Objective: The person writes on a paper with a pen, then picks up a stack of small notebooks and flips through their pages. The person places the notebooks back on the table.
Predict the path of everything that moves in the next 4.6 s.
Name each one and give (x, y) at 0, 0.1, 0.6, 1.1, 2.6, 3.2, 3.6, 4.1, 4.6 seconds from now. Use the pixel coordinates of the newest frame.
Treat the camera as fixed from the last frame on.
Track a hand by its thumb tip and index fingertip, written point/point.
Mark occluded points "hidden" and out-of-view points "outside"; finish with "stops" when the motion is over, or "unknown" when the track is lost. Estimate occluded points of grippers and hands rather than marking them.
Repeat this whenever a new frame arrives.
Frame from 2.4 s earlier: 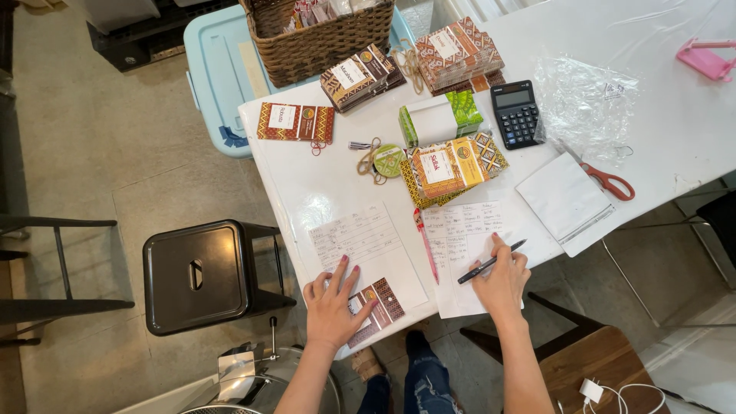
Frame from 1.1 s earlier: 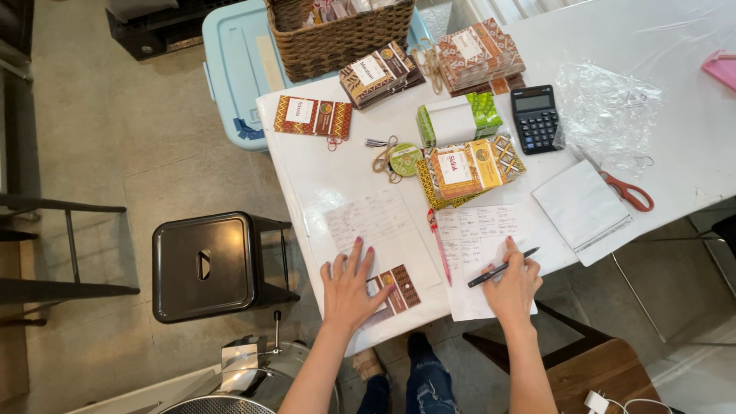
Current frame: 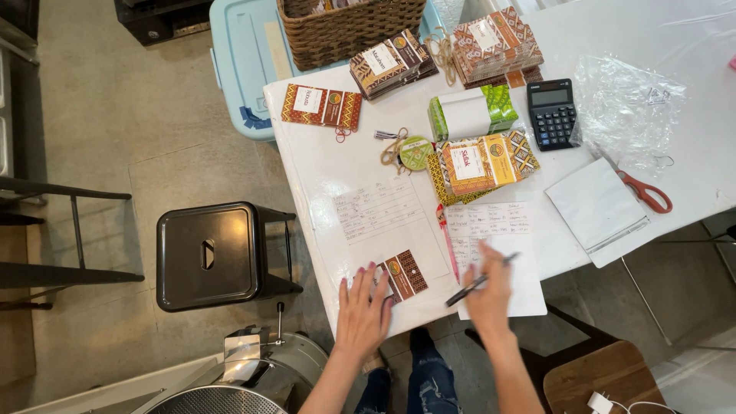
black pen: (482, 279) (451, 281) (432, 261) (430, 258) (431, 265) (430, 265) (441, 268) (389, 231) (385, 234)
brown patterned card with white label: (393, 281) (391, 280) (392, 263) (391, 261) stops
left hand: (389, 301)/(385, 271) (396, 308)/(392, 283) (400, 291)/(395, 266) (398, 293)/(397, 262) (412, 293)/(393, 261) (412, 293)/(393, 261) (410, 293)/(393, 262) (407, 293)/(404, 269) (410, 293)/(405, 269)
right hand: (469, 267)/(476, 244) (439, 267)/(444, 274) (419, 257)/(429, 258) (410, 257)/(425, 259) (415, 263)/(419, 237) (414, 263)/(426, 265) (422, 257)/(439, 267) (361, 223)/(376, 241) (354, 228)/(375, 245)

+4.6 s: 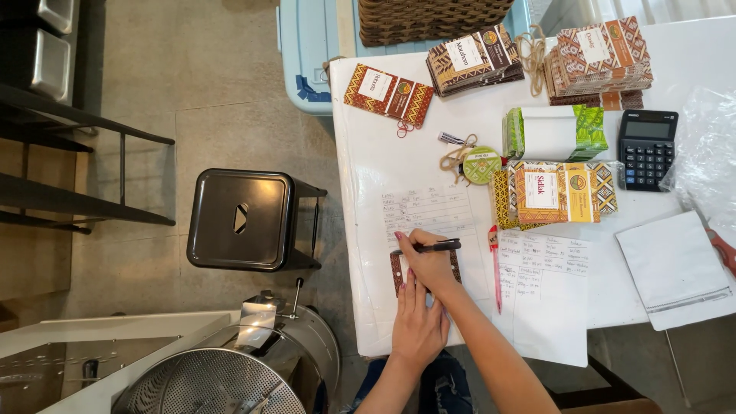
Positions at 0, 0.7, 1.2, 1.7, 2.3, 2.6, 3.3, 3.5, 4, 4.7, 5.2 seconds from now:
black pen: (430, 247) (494, 260) (484, 262) (522, 258) (493, 254) (503, 253) (483, 242) (481, 242) (510, 249) (470, 244) (519, 257)
brown patterned card with white label: (424, 269) (426, 270) (437, 270) (444, 267) (445, 266) (445, 267) (443, 268) (443, 268) (443, 267) (438, 278) (404, 278)
left hand: (442, 311)/(442, 286) (441, 311)/(442, 277) (456, 312)/(457, 277) (460, 309)/(464, 275) (461, 308)/(463, 276) (461, 308)/(463, 275) (461, 309)/(463, 277) (460, 308)/(463, 276) (460, 309)/(462, 276) (434, 279)/(389, 238) (391, 267)/(380, 218)
right hand: (399, 234)/(417, 256) (482, 237)/(466, 234) (476, 239)/(460, 235) (510, 233)/(504, 230) (480, 232)/(477, 231) (487, 231)/(483, 231) (458, 227)/(462, 249) (456, 228)/(464, 250) (489, 228)/(489, 248) (467, 259)/(475, 243) (514, 277)/(520, 268)

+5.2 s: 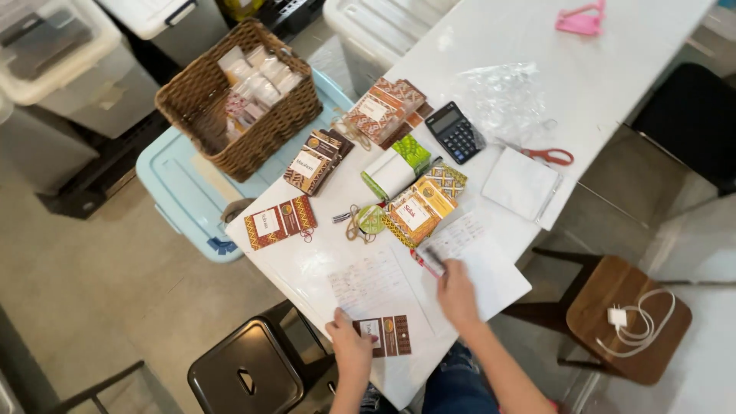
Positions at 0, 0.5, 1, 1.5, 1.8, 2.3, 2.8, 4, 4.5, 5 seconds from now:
black pen: (437, 261) (491, 246) (501, 257) (508, 277) (509, 322) (424, 341) (411, 280) (435, 271) stops
brown patterned card with white label: (382, 336) (384, 338) (377, 335) (343, 329) (358, 320) (362, 319) (365, 317) stops
paper sheet with handwritten table: (377, 301) (381, 302) (380, 303) (348, 305) (365, 304) (383, 307) (382, 300) (405, 304) stops
paper sheet with handwritten columns: (477, 267) (472, 270) (470, 283) (489, 278) (470, 302) (415, 339) (389, 330) hidden hidden hidden
stack of brown leaf-patterned notebooks: (314, 162) (314, 162) (314, 162) (314, 162) (314, 162) (314, 162) (314, 162) (314, 162) (293, 174) (284, 162)
left hand: (367, 337)/(336, 309) (366, 331)/(347, 314) (373, 331)/(358, 319) (342, 331)/(337, 311) (357, 327)/(353, 294) (363, 311)/(364, 280) (364, 308)/(365, 264) (288, 192)/(267, 174) (298, 206)/(276, 175) (281, 183)/(275, 160)
right hand: (444, 276)/(443, 267) (469, 259)/(505, 249) (490, 269)/(508, 283) (511, 286)/(516, 296) (495, 322)/(503, 340) (413, 339)/(414, 346) (415, 292)/(414, 283) (314, 218)/(319, 207) (301, 157)/(308, 148) (300, 134)/(307, 149)

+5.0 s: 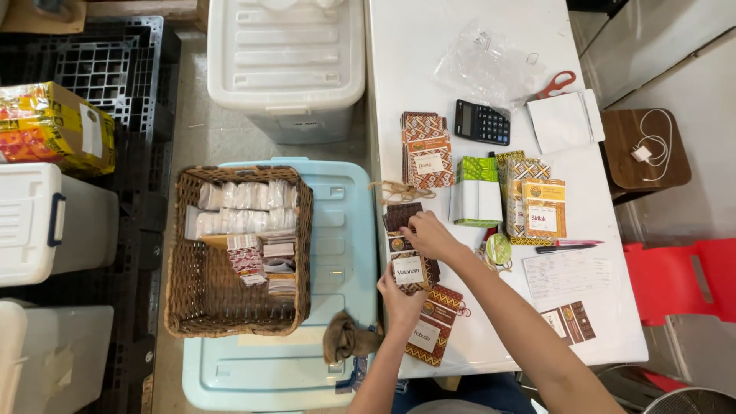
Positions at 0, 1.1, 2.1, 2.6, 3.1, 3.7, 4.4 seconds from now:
stack of brown leaf-patterned notebooks: (407, 263) (425, 288) (546, 335) (545, 354) (520, 334) (477, 332) (469, 339)
left hand: (430, 288)/(391, 266) (426, 309)/(410, 294) (543, 347)/(536, 329) (544, 382)/(543, 357) (527, 360)/(522, 344) (483, 356)/(478, 335) (475, 359)/(468, 335)
right hand: (403, 226)/(410, 233) (462, 240)/(454, 238) (552, 331)/(541, 316) (577, 379)/(544, 333) (558, 344)/(584, 354) (528, 342)/(536, 356) (518, 372)/(543, 365)

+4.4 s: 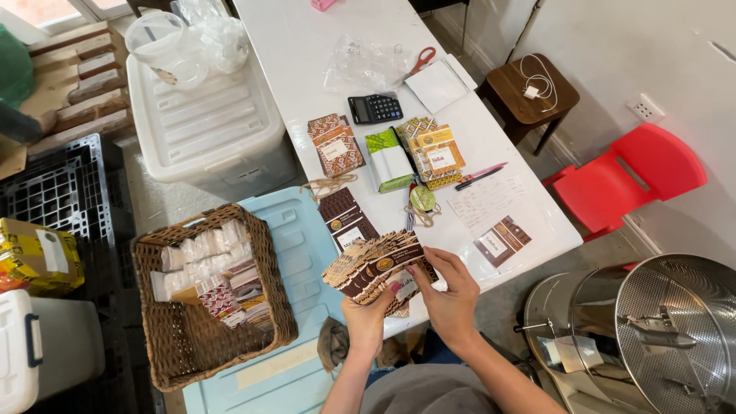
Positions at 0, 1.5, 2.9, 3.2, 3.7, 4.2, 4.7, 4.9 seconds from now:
stack of brown leaf-patterned notebooks: (377, 269) (421, 240) (419, 254) (422, 255) (424, 253) (416, 255) (413, 262) (411, 264)
left hand: (397, 285)/(385, 271) (433, 247)/(414, 234) (433, 260)/(416, 243) (431, 265)/(416, 245) (449, 264)/(424, 242) (427, 264)/(411, 247) (420, 271)/(407, 255) (413, 277)/(404, 263)
right hand: (413, 267)/(423, 249) (468, 222)/(457, 195) (465, 235)/(470, 230) (488, 229)/(475, 253) (462, 236)/(459, 233) (480, 237)/(461, 236) (468, 247)/(461, 222) (467, 252)/(465, 228)

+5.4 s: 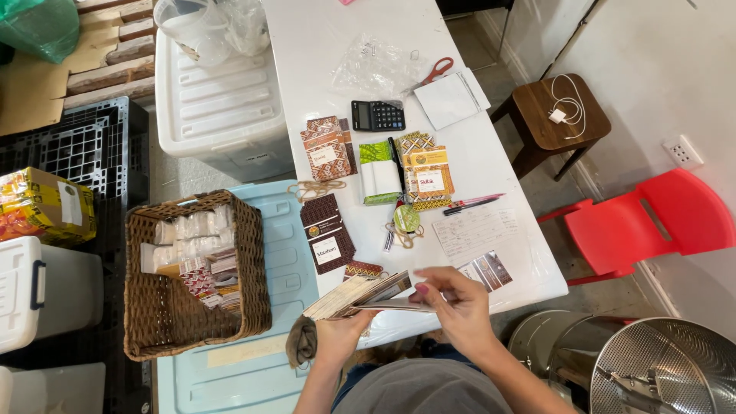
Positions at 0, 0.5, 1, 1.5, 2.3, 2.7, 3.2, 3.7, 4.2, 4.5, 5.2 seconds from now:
stack of brown leaf-patterned notebooks: (361, 297) (361, 300) (361, 301) (359, 301) (358, 303) (361, 299) (360, 299) (359, 299) (363, 288) (379, 300) (326, 303)
left hand: (381, 305)/(367, 281) (371, 305)/(366, 291) (365, 320)/(341, 330) (370, 312)/(366, 293) (358, 311)/(365, 290) (358, 310)/(362, 298) (353, 312)/(356, 304) (358, 317)/(355, 298) (383, 305)/(371, 282) (393, 314)/(387, 298) (334, 303)/(330, 292)
right hand: (420, 288)/(416, 274) (413, 299)/(407, 272) (418, 300)/(411, 278) (427, 296)/(414, 267) (416, 300)/(401, 300) (413, 298)/(400, 271) (411, 299)/(399, 301) (413, 299)/(398, 278) (417, 318)/(386, 292) (402, 291)/(395, 281) (426, 297)/(420, 282)

